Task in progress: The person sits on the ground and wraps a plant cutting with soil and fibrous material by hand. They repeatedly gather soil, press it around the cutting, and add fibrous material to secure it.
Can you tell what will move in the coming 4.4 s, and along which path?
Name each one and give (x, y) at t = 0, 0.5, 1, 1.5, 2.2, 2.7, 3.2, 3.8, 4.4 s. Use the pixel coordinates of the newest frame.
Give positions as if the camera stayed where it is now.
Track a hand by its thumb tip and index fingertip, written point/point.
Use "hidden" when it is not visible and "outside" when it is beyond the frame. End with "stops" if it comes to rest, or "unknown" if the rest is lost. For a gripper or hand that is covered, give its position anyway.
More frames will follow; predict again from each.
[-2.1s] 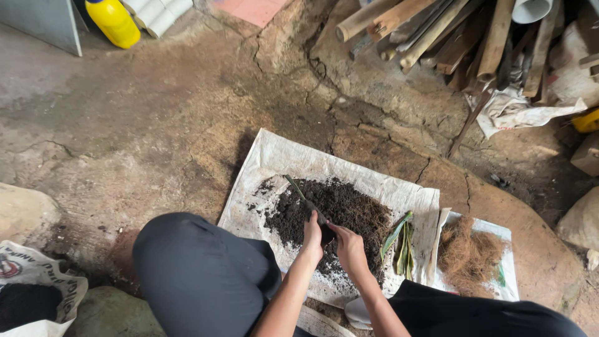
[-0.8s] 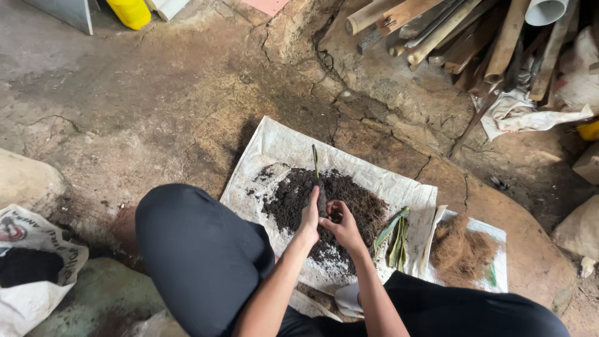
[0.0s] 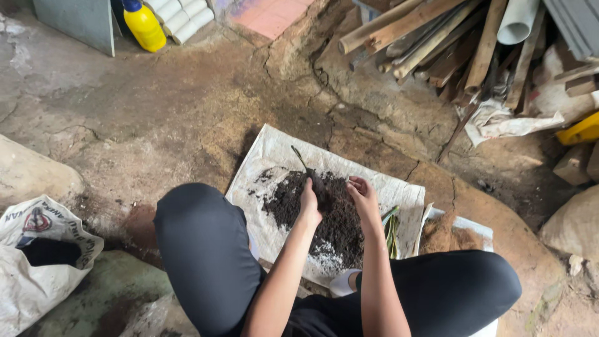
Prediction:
plant cutting with soil-wrapped base: (314, 184) (315, 189) (317, 188) (317, 190) (315, 190) (311, 193) (316, 193) (326, 191) (340, 193)
left hand: (308, 168)/(325, 174) (314, 171)/(324, 185) (310, 174)/(324, 189) (301, 178)/(323, 185) (304, 179)/(321, 181) (302, 176)/(319, 188) (298, 179)/(320, 185) (305, 183)/(331, 191) (343, 191)/(333, 194)
right hand: (348, 182)/(348, 176) (320, 221)/(324, 203) (320, 220)/(317, 210) (319, 213)/(330, 195) (325, 216)/(333, 199) (324, 218)/(330, 205) (323, 211)/(328, 205) (329, 210)/(336, 195) (333, 205)/(336, 197)

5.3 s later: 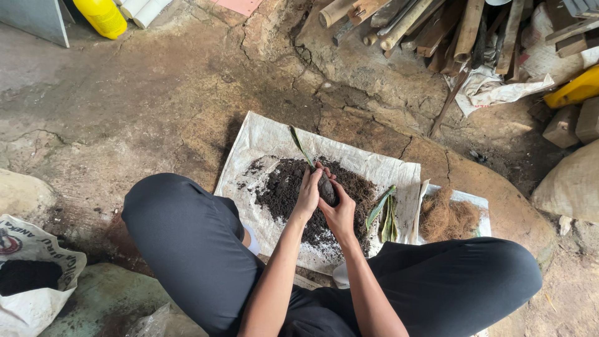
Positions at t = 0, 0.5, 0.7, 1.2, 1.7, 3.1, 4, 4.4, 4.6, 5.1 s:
plant cutting with soil-wrapped base: (324, 183) (321, 181) (321, 183) (318, 191) (312, 186) (310, 194) (312, 188) (312, 202) (316, 206) (320, 190)
left hand: (319, 169)/(324, 165) (304, 163)/(324, 170) (311, 163)/(323, 171) (307, 166)/(314, 179) (299, 159)/(311, 173) (289, 162)/(299, 175) (322, 185)/(317, 185) (310, 189)/(305, 189) (313, 194)/(309, 196) (316, 181)/(322, 182)
right hand: (317, 198)/(330, 181) (318, 197)/(327, 184) (316, 198)/(323, 185) (313, 203)/(324, 190) (310, 199)/(319, 185) (346, 182)/(331, 175) (320, 211)/(326, 199) (332, 234)/(335, 221) (332, 239)/(328, 230) (324, 221)/(326, 221)

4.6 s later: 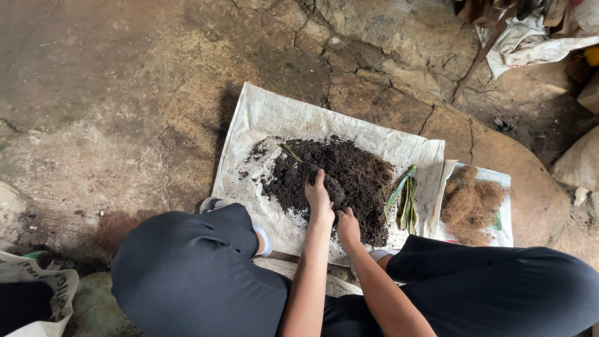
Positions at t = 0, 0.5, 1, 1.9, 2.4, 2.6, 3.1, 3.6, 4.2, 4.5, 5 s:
plant cutting with soil-wrapped base: (324, 183) (330, 168) (335, 152) (336, 157) (339, 156) (338, 156) (335, 160) (333, 164) stops
left hand: (321, 171)/(316, 172) (326, 160)/(330, 159) (331, 141)/(339, 145) (336, 140)/(344, 139) (340, 145)/(344, 132) (335, 143)/(339, 147) (336, 144)/(342, 148) (332, 142)/(343, 135) (335, 146)/(346, 143) (332, 144)/(345, 149) (330, 142)/(345, 145)
right hand: (340, 215)/(335, 206) (331, 197)/(333, 196) (353, 146)/(351, 135) (361, 142)/(356, 130) (356, 143)/(355, 132) (348, 147)/(348, 135) (344, 152)/(342, 140) (355, 144)/(352, 134) (344, 154)/(341, 142) (350, 147)/(349, 141) (353, 147)/(353, 138)

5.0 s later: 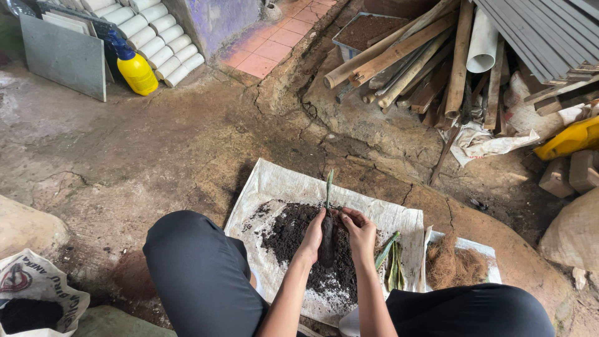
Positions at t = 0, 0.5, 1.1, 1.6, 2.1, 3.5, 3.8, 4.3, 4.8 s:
plant cutting with soil-wrapped base: (328, 232) (325, 227) (330, 234) (319, 222) (315, 225) (313, 230) (314, 228) (310, 230) (303, 228)
left hand: (324, 209)/(337, 213) (318, 207)/(333, 213) (327, 209)/(336, 220) (304, 201)/(318, 201) (304, 201)/(313, 206) (292, 200)/(305, 213) (297, 205)/(308, 202) (289, 203)/(301, 209) (276, 199)/(286, 206)
right hand: (344, 216)/(344, 209) (335, 222)/(336, 202) (338, 221)/(344, 204) (333, 215)/(316, 226) (331, 223)/(328, 216) (343, 223)/(332, 217) (350, 222)/(333, 217) (342, 222)/(328, 218) (323, 230)/(313, 227)

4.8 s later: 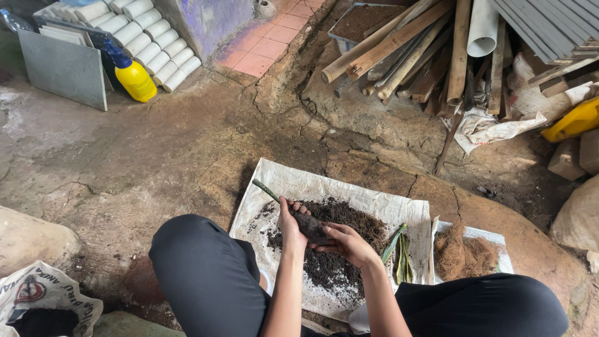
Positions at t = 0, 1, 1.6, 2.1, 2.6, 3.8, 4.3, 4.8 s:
plant cutting with soil-wrapped base: (308, 225) (309, 215) (299, 212) (299, 212) (304, 208) (313, 213) (312, 213) (301, 221)
left hand: (280, 197)/(290, 204) (292, 200)/(308, 203) (302, 202)/(304, 205) (303, 203)/(305, 205) (309, 204)/(311, 206) (303, 202)/(315, 209) (298, 203)/(299, 201) (293, 205)/(297, 210)
right hand: (328, 226)/(318, 223) (317, 229)/(320, 210) (314, 232)/(313, 220) (315, 228)/(316, 222) (318, 228)/(322, 217) (323, 227)/(323, 213) (326, 231)/(328, 216) (315, 238)/(315, 224)

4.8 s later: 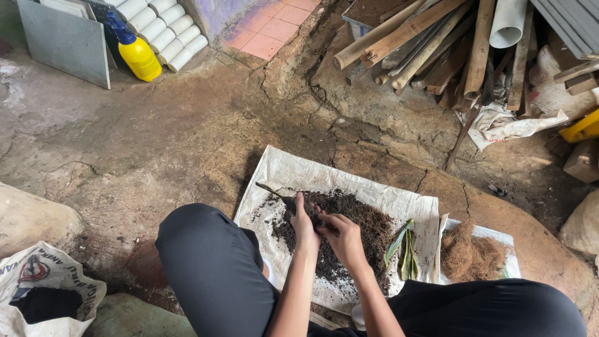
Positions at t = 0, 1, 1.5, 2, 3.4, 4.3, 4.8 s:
plant cutting with soil-wrapped base: (307, 212) (317, 202) (314, 229) (317, 241) (313, 244) (323, 225) (313, 209)
left hand: (299, 194)/(303, 200) (313, 191)/(316, 187) (304, 212)/(313, 218) (310, 226)/(307, 228) (304, 232)/(306, 234) (321, 215)/(321, 213) (316, 201)/(309, 196)
right hand: (321, 230)/(321, 216) (320, 226)/(328, 207) (348, 223)/(353, 213) (334, 276)/(335, 260) (350, 268)/(352, 260) (334, 253)/(333, 250) (340, 216)/(332, 207)

